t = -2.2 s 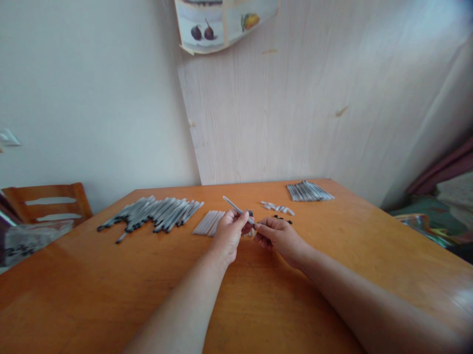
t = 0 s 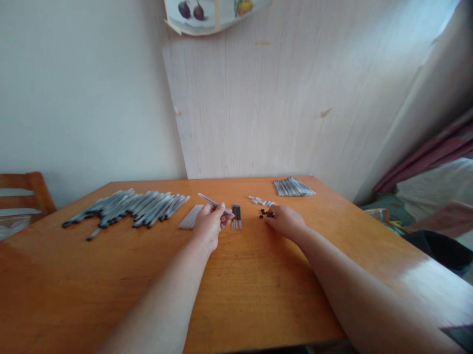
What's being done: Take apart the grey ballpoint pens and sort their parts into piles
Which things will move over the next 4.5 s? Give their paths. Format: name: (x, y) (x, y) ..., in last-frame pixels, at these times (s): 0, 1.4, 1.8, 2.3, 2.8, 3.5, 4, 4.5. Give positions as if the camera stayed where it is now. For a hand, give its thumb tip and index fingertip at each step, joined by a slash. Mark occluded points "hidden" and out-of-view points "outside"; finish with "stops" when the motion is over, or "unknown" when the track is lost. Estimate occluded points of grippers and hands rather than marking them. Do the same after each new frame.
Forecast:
grey pen barrel: (216, 205) (214, 202) (185, 196) (182, 196) (180, 195) (181, 196) (181, 195) (183, 191)
black ink refill: hidden (239, 219) (235, 210) (247, 215) (244, 216) stops
left hand: (225, 204)/(223, 209) (225, 203)/(222, 207) (199, 194)/(197, 199) (195, 193)/(193, 198) (193, 193)/(192, 197) (194, 193)/(192, 198) (195, 193)/(193, 198) (192, 198)/(193, 199)
right hand: (269, 220)/(269, 218) (249, 225)/(250, 230) (252, 224)/(253, 228) (256, 224)/(259, 228) (252, 225)/(255, 228) (250, 226)/(247, 225) stops

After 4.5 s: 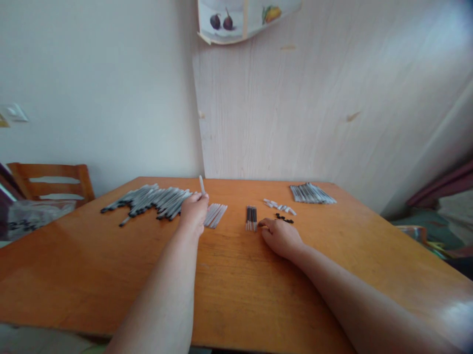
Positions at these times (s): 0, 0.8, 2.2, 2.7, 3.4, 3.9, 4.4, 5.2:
grey pen barrel: (202, 189) (212, 207) (208, 210) (206, 211) (203, 214) stops
left hand: (211, 196)/(211, 197) (210, 214)/(207, 212) (207, 215)/(205, 213) (204, 208)/(201, 208) (164, 210)/(164, 208) (180, 211)/(177, 213) (187, 211)/(182, 212) (183, 208)/(181, 210)

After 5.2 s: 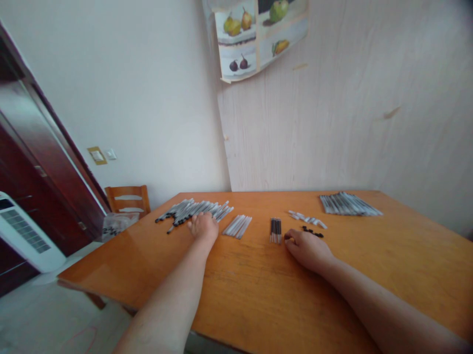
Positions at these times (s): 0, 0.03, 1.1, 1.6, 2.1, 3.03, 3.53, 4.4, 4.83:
grey pen barrel: hidden hidden (297, 212) (298, 222) (298, 223) (297, 224) (285, 220) (268, 214) (267, 213)
clear pen cap: hidden hidden (321, 202) (320, 214) (315, 216) (340, 206) (340, 219) (336, 225) (334, 225)
left hand: (214, 219)/(212, 220) (214, 218)/(212, 220) (281, 224)/(281, 224) (291, 232)/(290, 231) (296, 230)/(294, 235) (296, 227)/(296, 236) unknown
right hand: (290, 241)/(287, 241) (290, 241)/(288, 242) (333, 199)/(324, 205) (320, 205)/(316, 212) (311, 208)/(311, 219) (335, 200)/(334, 208) (334, 217)/(333, 218) (335, 227)/(335, 227) (340, 224)/(334, 224)

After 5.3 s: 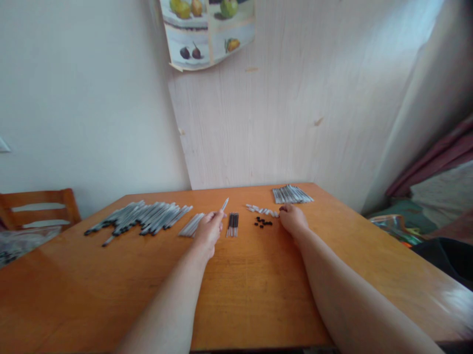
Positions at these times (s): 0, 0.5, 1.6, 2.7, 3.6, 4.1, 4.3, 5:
right hand: (283, 213)/(279, 212) (282, 208)/(280, 206) (234, 227)/(237, 238) (236, 223)/(240, 232) (238, 228)/(241, 228) (236, 226)/(241, 229) (236, 226)/(240, 236) (235, 225)/(241, 228)

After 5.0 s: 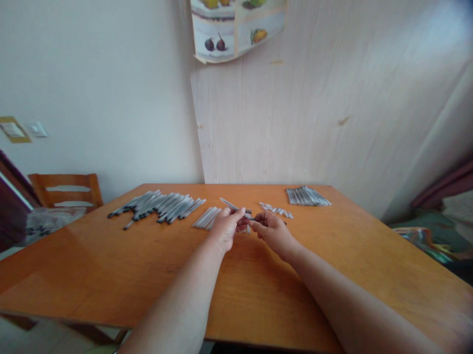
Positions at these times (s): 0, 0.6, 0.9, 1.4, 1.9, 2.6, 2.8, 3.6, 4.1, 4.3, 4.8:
grey pen barrel: (235, 208) (235, 209) (235, 209) (234, 209) (232, 211) (224, 208) (224, 209) (226, 208) (232, 210) (233, 210) (228, 207)
black pen tip: (251, 219) (251, 220) (252, 221) (252, 221) (254, 220) (274, 214) (271, 221) (272, 220) hidden hidden hidden
left hand: (246, 209)/(243, 212) (246, 208)/(243, 212) (246, 209)/(242, 212) (245, 210)/(243, 212) (242, 208)/(240, 212) (234, 205)/(233, 209) (234, 205)/(233, 209) (235, 206)/(234, 210) (243, 209)/(241, 213) (244, 209)/(242, 213) (239, 207)/(237, 211)
right hand: (251, 221)/(256, 224) (251, 221)/(255, 224) (253, 220)/(255, 229) (253, 219)/(255, 227) (254, 224)/(256, 224) (276, 216)/(277, 217) (273, 223)/(274, 222) (274, 220)/(274, 221) (256, 224)/(257, 228) stops

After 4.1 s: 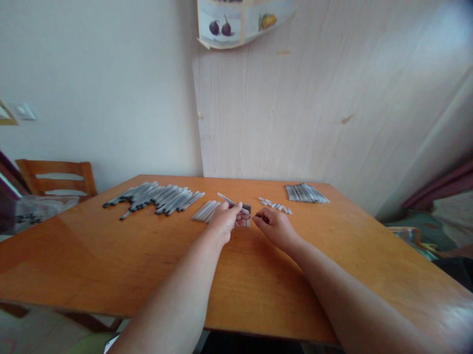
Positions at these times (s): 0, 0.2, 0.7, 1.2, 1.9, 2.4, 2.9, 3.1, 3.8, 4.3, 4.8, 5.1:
grey pen barrel: (233, 204) (233, 203) (229, 201) (205, 196) (209, 189) (212, 183) (203, 201) (207, 204) hidden hidden hidden hidden
black ink refill: hidden hidden (244, 213) (241, 209) (254, 214) (252, 217) (250, 216) (250, 215) (260, 215) stops
left hand: (243, 203)/(241, 207) (244, 203)/(242, 207) (240, 201)/(238, 205) (213, 192)/(212, 196) unknown

